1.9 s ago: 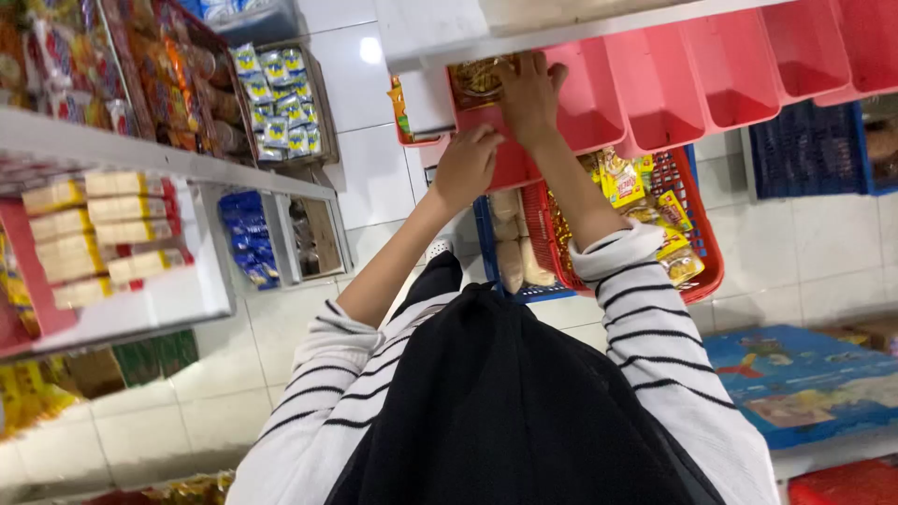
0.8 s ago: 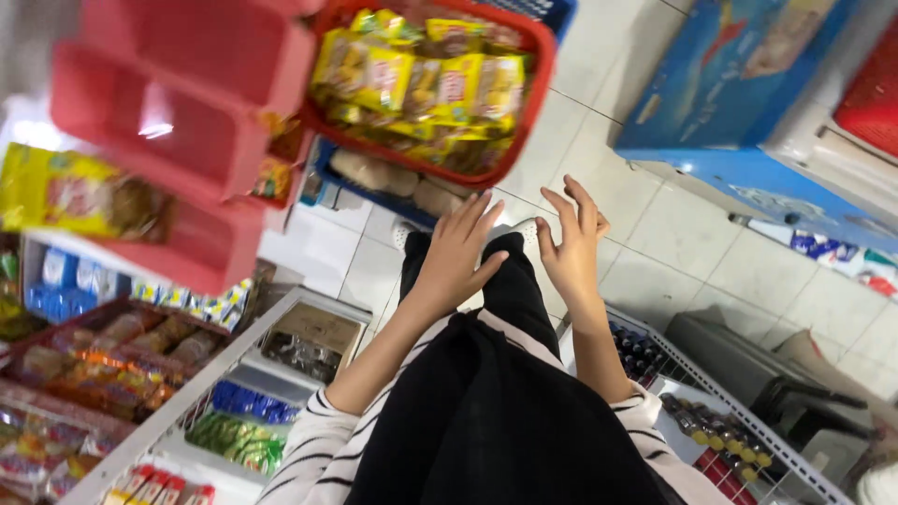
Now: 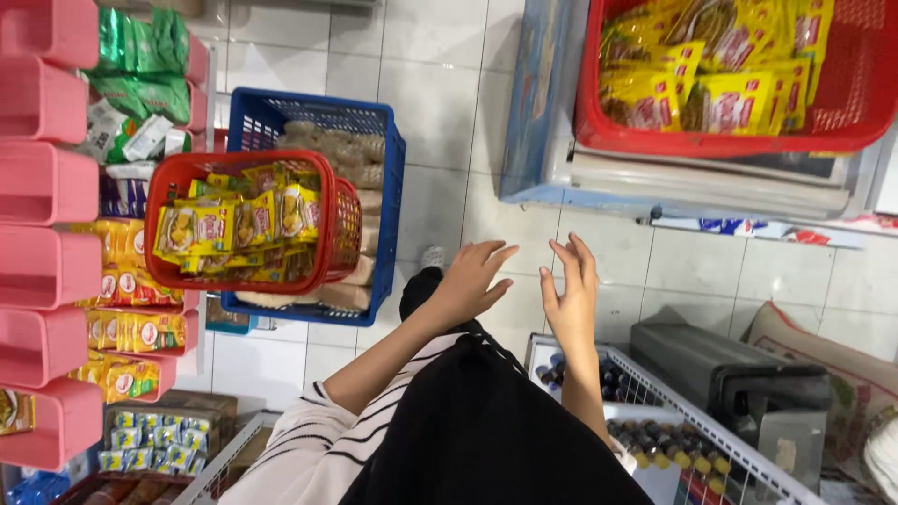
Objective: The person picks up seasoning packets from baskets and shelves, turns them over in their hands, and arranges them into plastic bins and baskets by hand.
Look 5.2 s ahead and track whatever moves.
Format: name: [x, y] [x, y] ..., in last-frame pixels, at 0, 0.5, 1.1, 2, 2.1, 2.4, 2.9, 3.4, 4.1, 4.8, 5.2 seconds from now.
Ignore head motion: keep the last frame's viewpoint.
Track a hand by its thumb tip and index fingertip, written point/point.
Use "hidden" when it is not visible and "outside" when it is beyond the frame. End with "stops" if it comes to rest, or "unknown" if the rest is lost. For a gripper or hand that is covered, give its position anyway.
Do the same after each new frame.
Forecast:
yellow Racik seasoning packet: [732, 105] [732, 105] [732, 105] [842, 43] [845, 44] [767, 109] [525, 181] [431, 374] [315, 470] [122, 492] outside
left hand: [509, 284]/[515, 247] [553, 163]/[560, 138] [669, 113]/[680, 93] [743, 107]/[740, 48] [753, 125]/[757, 43] [749, 147]/[762, 119] [519, 205]/[530, 183] [435, 399]/[431, 364] [341, 492]/[324, 478] outside outside
right hand: [543, 269]/[551, 243] [599, 150]/[606, 120] [807, 63]/[822, 34] [838, 52]/[843, 33] [852, 71]/[856, 46] [807, 89]/[805, 72] [617, 206]/[605, 152] [477, 367]/[433, 352] [328, 449]/[312, 447] [141, 495]/[126, 500] outside

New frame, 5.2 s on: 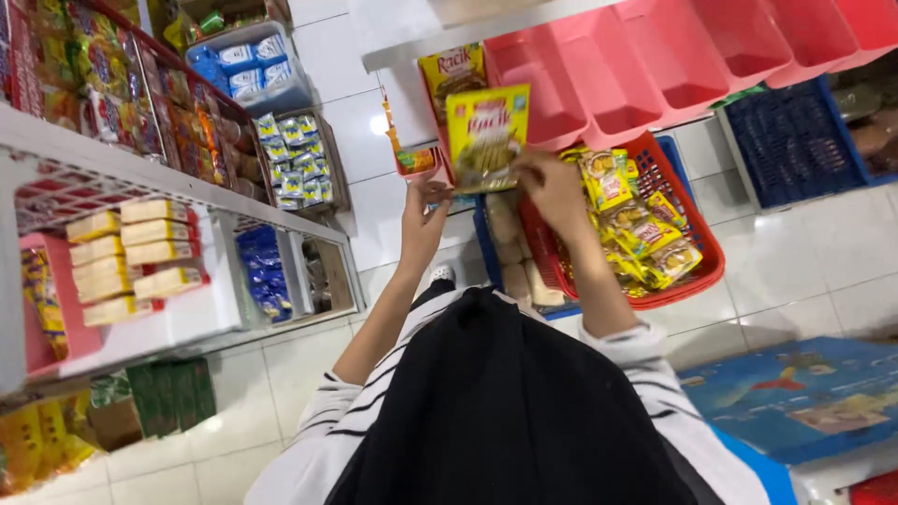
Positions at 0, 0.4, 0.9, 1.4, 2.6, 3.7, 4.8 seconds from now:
yellow Racik seasoning packet: [487, 137] [451, 96] [453, 102] [454, 107] [454, 107] hidden hidden
left hand: [445, 207]/[439, 189] [443, 191]/[453, 173] [438, 191]/[446, 167] [440, 198]/[453, 172] outside outside outside
right hand: [520, 180]/[516, 172] [473, 126]/[469, 101] [446, 134]/[455, 100] [468, 138]/[461, 111] outside outside outside

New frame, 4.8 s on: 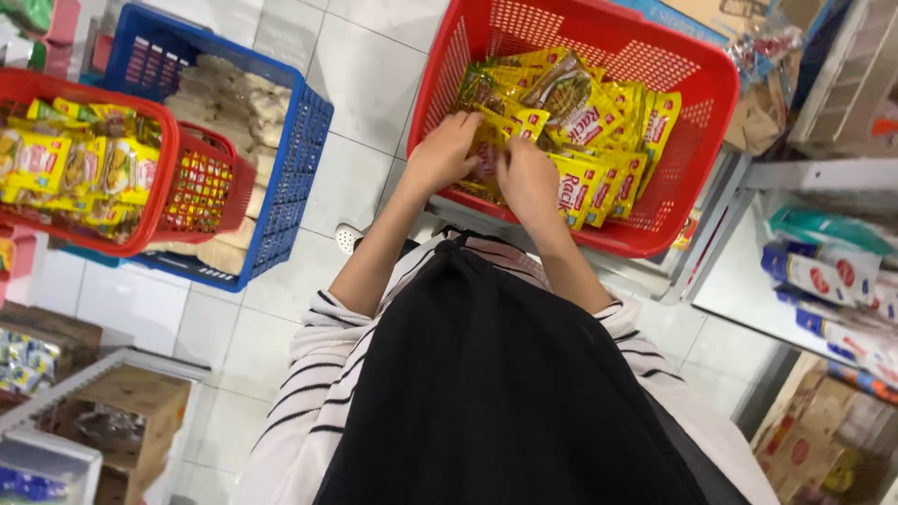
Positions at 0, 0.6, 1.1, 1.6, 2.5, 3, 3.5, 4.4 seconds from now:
yellow Racik seasoning packet: [487, 151] [454, 173] [239, 184] [94, 276] [1, 313] outside outside outside
left hand: [477, 159]/[480, 117] [430, 191]/[437, 127] [200, 217]/[235, 188] [58, 324]/[79, 287] outside outside outside outside
right hand: [497, 150]/[510, 151] [457, 141]/[467, 133] [260, 157]/[269, 166] [70, 275]/[79, 276] outside outside outside outside

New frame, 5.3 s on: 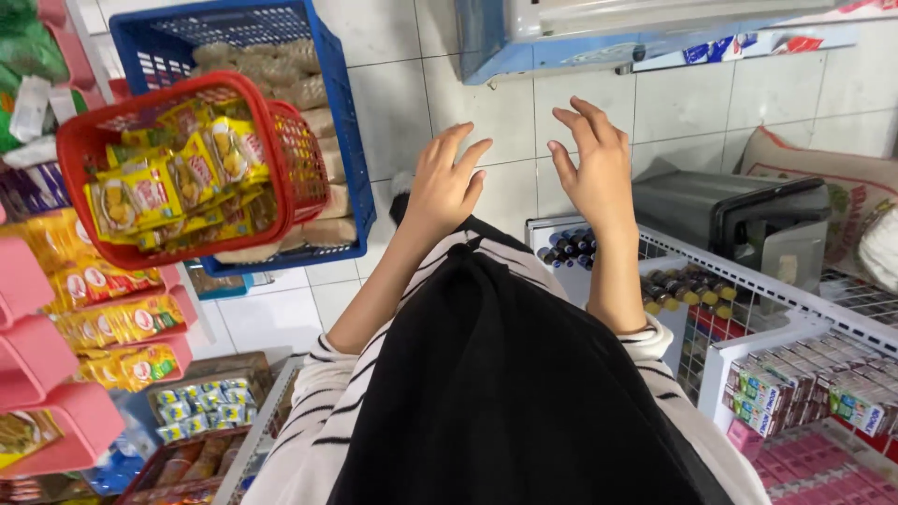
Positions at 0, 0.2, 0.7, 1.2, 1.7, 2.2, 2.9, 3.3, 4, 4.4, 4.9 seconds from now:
yellow Racik seasoning packet: hidden hidden outside outside outside outside [471, 100] [387, 224] [160, 488] outside outside
left hand: [480, 174]/[486, 143] [518, 122]/[529, 86] outside outside outside outside [436, 132]/[458, 86] [375, 255]/[380, 213] [239, 438]/[217, 445] outside [104, 468]/[69, 476]
right hand: [553, 146]/[559, 113] [574, 114]/[581, 77] outside outside outside outside [541, 112]/[511, 35] [427, 176]/[406, 167] [197, 436]/[167, 434] [19, 482]/outside [38, 408]/[16, 419]

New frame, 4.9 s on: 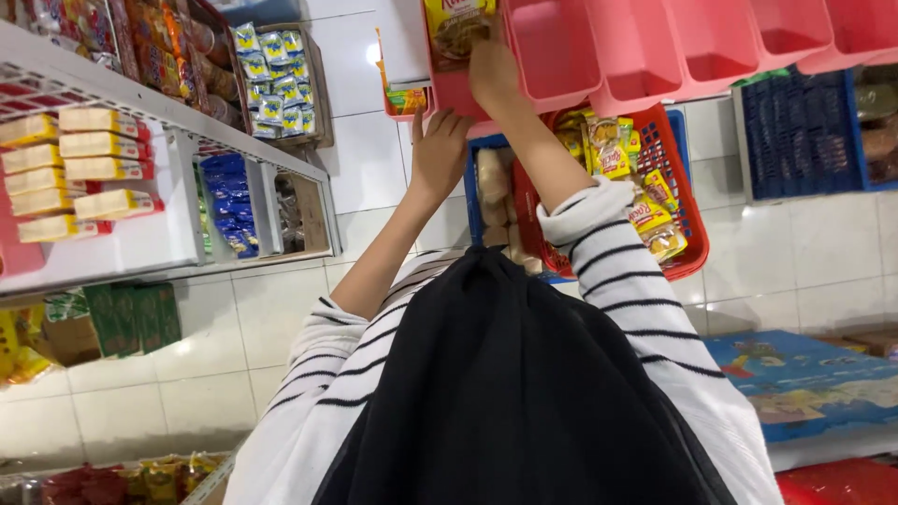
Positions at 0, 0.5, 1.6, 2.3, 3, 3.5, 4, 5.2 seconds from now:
yellow Racik seasoning packet: [460, 25] [495, 28] hidden hidden hidden hidden hidden hidden
yellow Racik seasoning packet: hidden hidden outside outside [861, 445] [694, 295] [647, 232] [471, 36]
left hand: [459, 142]/[469, 119] [522, 164]/[539, 143] outside outside [860, 437]/[858, 449] [685, 309]/[705, 296] [627, 243]/[653, 229] [446, 44]/outside
right hand: [482, 60]/[475, 38] [552, 128]/[571, 95] outside outside outside [765, 396]/[793, 356] [735, 273]/[758, 222] [495, 42]/[500, 20]

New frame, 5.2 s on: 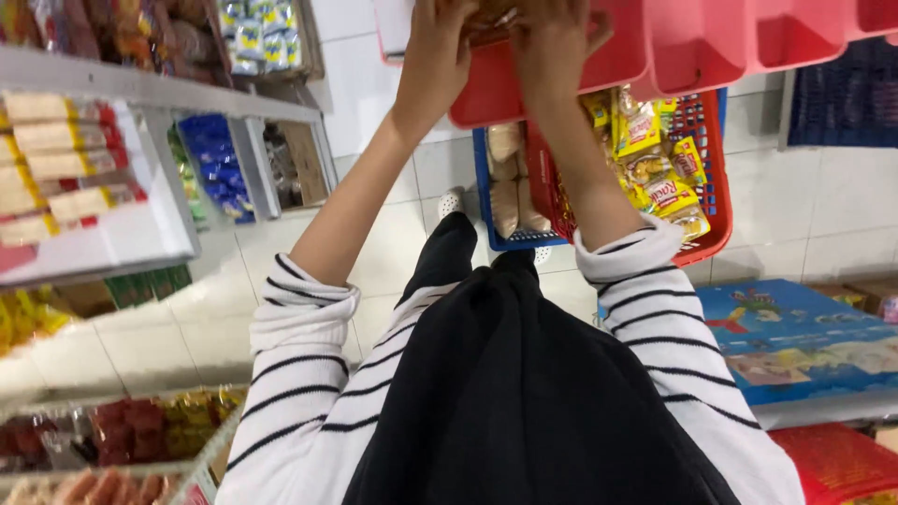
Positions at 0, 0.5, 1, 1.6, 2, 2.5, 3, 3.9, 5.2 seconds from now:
yellow Racik seasoning packet: [491, 17] outside outside hidden hidden hidden hidden hidden hidden
yellow Racik seasoning packet: hidden hidden hidden hidden outside outside outside outside [514, 387]
left hand: [460, 39]/outside [496, 70]/[496, 56] [624, 280]/[656, 263] [785, 500]/[821, 503] outside outside outside outside/[804, 492] [520, 411]/[502, 374]
right hand: [521, 25]/outside [539, 114]/[548, 87] [685, 333]/[705, 326] outside outside outside outside outside [548, 400]/[536, 383]

